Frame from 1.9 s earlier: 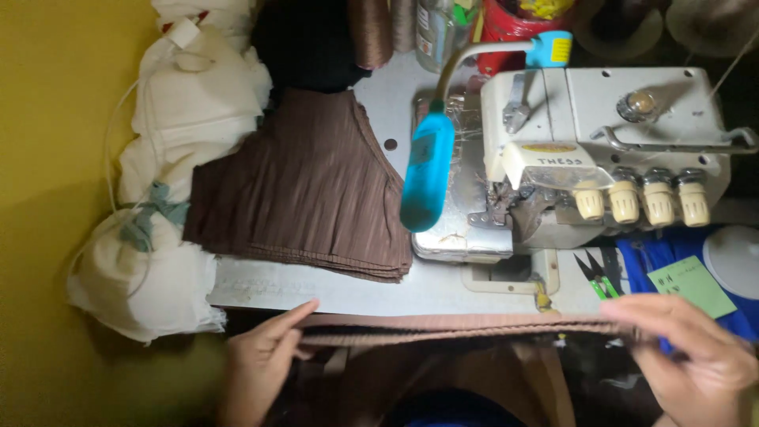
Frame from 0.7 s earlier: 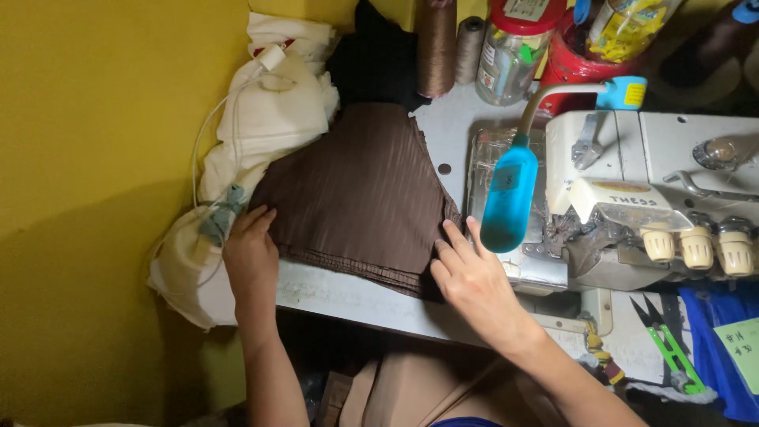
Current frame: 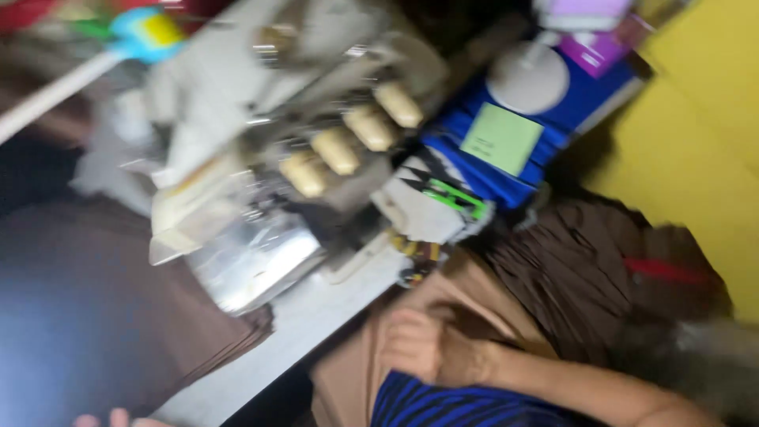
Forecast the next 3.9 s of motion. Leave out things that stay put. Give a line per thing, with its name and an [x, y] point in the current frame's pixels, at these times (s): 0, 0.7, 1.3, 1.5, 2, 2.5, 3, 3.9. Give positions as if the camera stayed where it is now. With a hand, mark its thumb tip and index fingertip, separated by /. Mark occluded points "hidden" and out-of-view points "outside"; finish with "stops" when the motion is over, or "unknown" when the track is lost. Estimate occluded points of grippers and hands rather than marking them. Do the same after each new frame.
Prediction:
brown ribbed fabric piece: hidden [583, 266] [594, 270] [612, 261] [550, 306] [366, 328] [356, 321] [383, 330]
right hand: [391, 353]/[383, 357] [591, 248]/[594, 233] [636, 241]/[632, 243] [677, 237]/[670, 247] [554, 295]/[542, 291] [449, 313]/[447, 305] [449, 281]/[447, 278] [349, 397]/[362, 385]

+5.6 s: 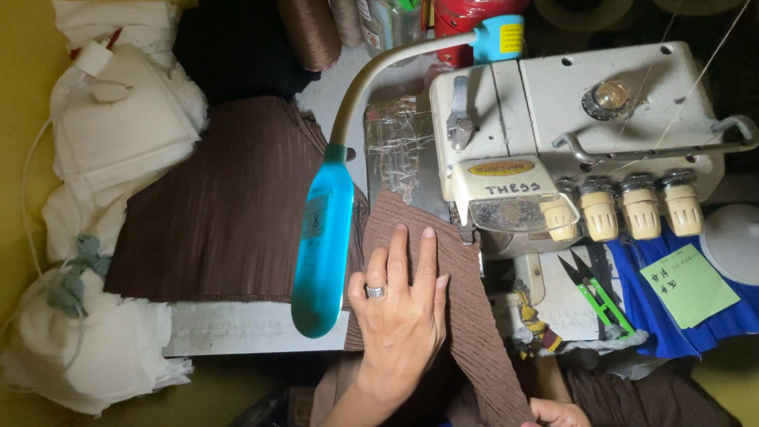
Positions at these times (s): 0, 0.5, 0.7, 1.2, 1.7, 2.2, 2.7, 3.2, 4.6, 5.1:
brown ribbed fabric piece: [457, 308] [445, 308] [442, 286] [424, 261] [413, 248] [408, 263] [409, 236] [401, 232] [334, 228] [370, 238]
left hand: [443, 274]/[430, 232] [441, 264]/[428, 207] [436, 237]/[424, 178] [427, 145]/[412, 97] [370, 74]/[352, 88] [285, 293]/[294, 279] [453, 302]/[452, 245] [441, 216]/[427, 164] [302, 158]/[290, 150] [462, 315]/[471, 265]
right hand: [518, 425]/outside [481, 425]/outside [472, 405]/[487, 416] [471, 350]/[470, 363] [463, 337]/[458, 352] [452, 382]/[461, 333] [450, 376]/[458, 354] [459, 326]/[464, 303] [413, 297]/[414, 291] [477, 348]/[476, 325]

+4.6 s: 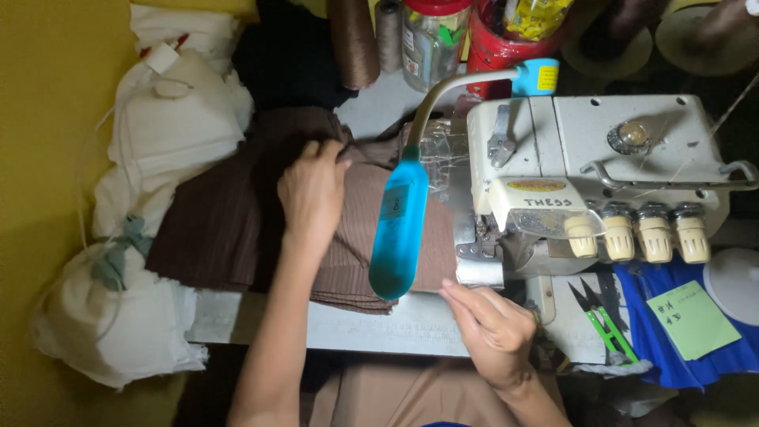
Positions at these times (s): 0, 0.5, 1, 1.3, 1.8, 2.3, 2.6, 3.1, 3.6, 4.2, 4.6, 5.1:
brown ribbed fabric piece: [374, 225] [406, 238] [423, 259] [419, 251] [397, 258] [435, 287] [439, 282] [439, 276] [418, 275] [412, 270] [400, 260] [395, 258]
left hand: [347, 162]/[338, 154] [491, 310]/[502, 266] [462, 214]/[445, 193] [362, 184]/[357, 190] [320, 229]/[332, 215] [502, 271]/[462, 253] [500, 246]/[471, 250] [492, 239]/[464, 240] [484, 246]/[468, 248] [486, 241]/[464, 238] [482, 284]/[496, 253] [481, 296]/[485, 263]
right hand: [443, 293]/[446, 287] [496, 349]/[495, 328] [477, 308]/[472, 315] [475, 314]/[474, 320] [476, 316]/[478, 326] [485, 315]/[481, 312] [496, 307]/[491, 324] [511, 311]/[502, 328] [468, 318]/[469, 308] [467, 314]/[482, 319] [481, 323]/[485, 329] [482, 320]/[500, 329]

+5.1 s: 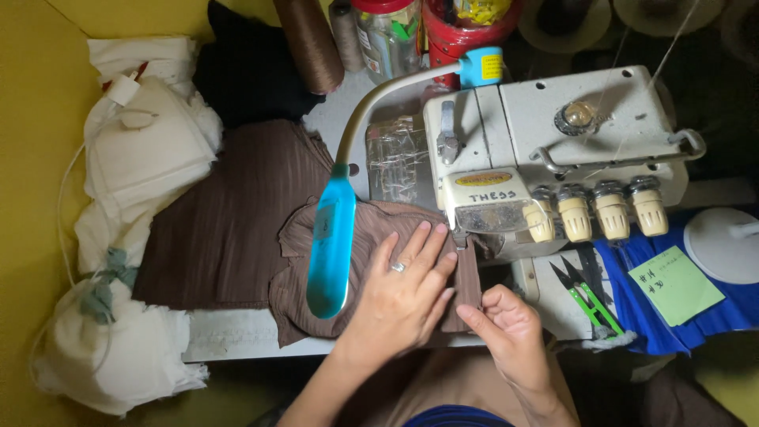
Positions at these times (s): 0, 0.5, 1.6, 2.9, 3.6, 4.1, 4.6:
brown ribbed fabric piece: [368, 261] [377, 260] [374, 260] [322, 242] [329, 268] [340, 269] [332, 278]
green thread snips: [586, 297] [586, 297] [586, 297] [572, 294] [452, 265] [472, 289] [474, 300]
left hand: [451, 290]/[452, 257] [438, 318]/[448, 313] [446, 305]/[454, 292] [398, 166]/[392, 183] [332, 228]/[328, 245] [323, 233]/[328, 239] [306, 243]/[316, 242]
right hand: [462, 310]/[480, 318] [510, 284]/[462, 280] [466, 308]/[478, 274] [568, 319]/[582, 289] [454, 280]/[451, 255] [472, 292]/[467, 278] [470, 314]/[468, 293]

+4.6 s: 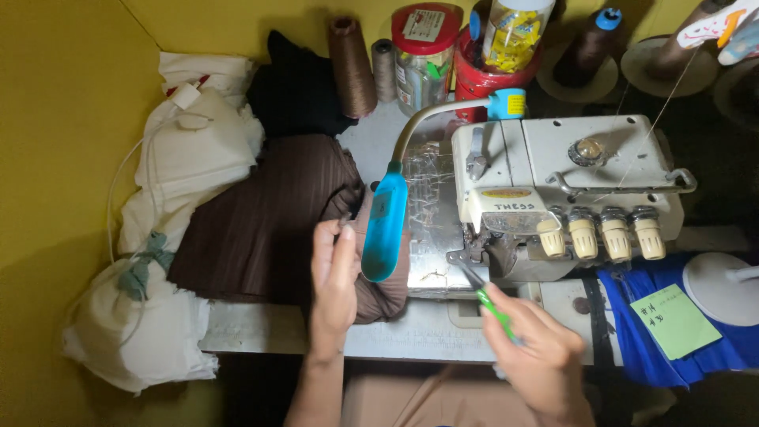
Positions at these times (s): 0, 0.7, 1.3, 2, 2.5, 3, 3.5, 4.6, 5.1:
brown ribbed fabric piece: [365, 267] [303, 257] [297, 250] [242, 374] [456, 303] [466, 296] [451, 293] [439, 246] [442, 248]
green thread snips: [489, 304] [579, 316] [590, 320] stops
left hand: [347, 233]/[354, 234] [174, 230]/[159, 249] [378, 316]/[360, 325] [369, 295]/[365, 276] [462, 266]/[461, 241] [476, 266]/[477, 232] [465, 239]/[461, 198] [418, 102]/[411, 102] [458, 275]/[453, 237]
right hand: [487, 309]/[487, 289] [564, 325]/[590, 299] [408, 341]/[391, 321] [382, 338]/[366, 343] unknown

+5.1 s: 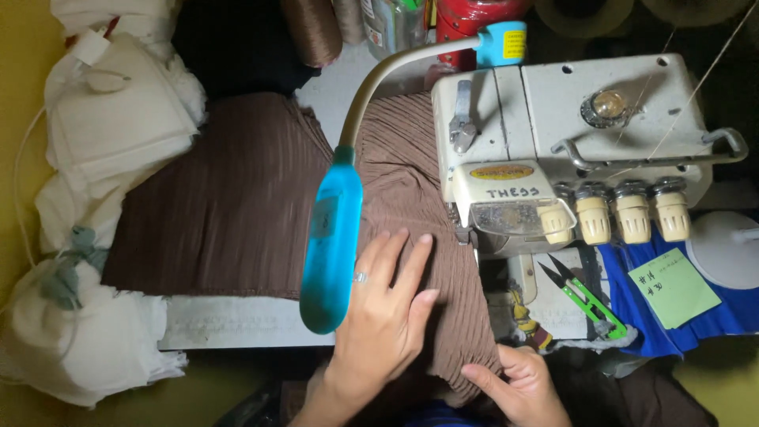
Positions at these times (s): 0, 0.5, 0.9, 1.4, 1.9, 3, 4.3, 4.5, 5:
brown ribbed fabric piece: [415, 243] [414, 238] [409, 225] [406, 199] [381, 194] [375, 236] [377, 267] [376, 267] [312, 266]
left hand: [433, 289]/[426, 238] [441, 227]/[429, 179] [428, 161]/[418, 115] [412, 95]/[399, 99] [348, 88]/[337, 97] [453, 291]/[466, 261] [356, 270]/[351, 228] [345, 281]/[300, 270] [144, 236]/[95, 212]
right hand: [466, 370]/[460, 370] [457, 364]/[488, 312] [442, 325]/[458, 283] [437, 299]/[440, 259] [399, 294]/[416, 251] [473, 312]/[482, 293] [445, 314]/[440, 305] stops

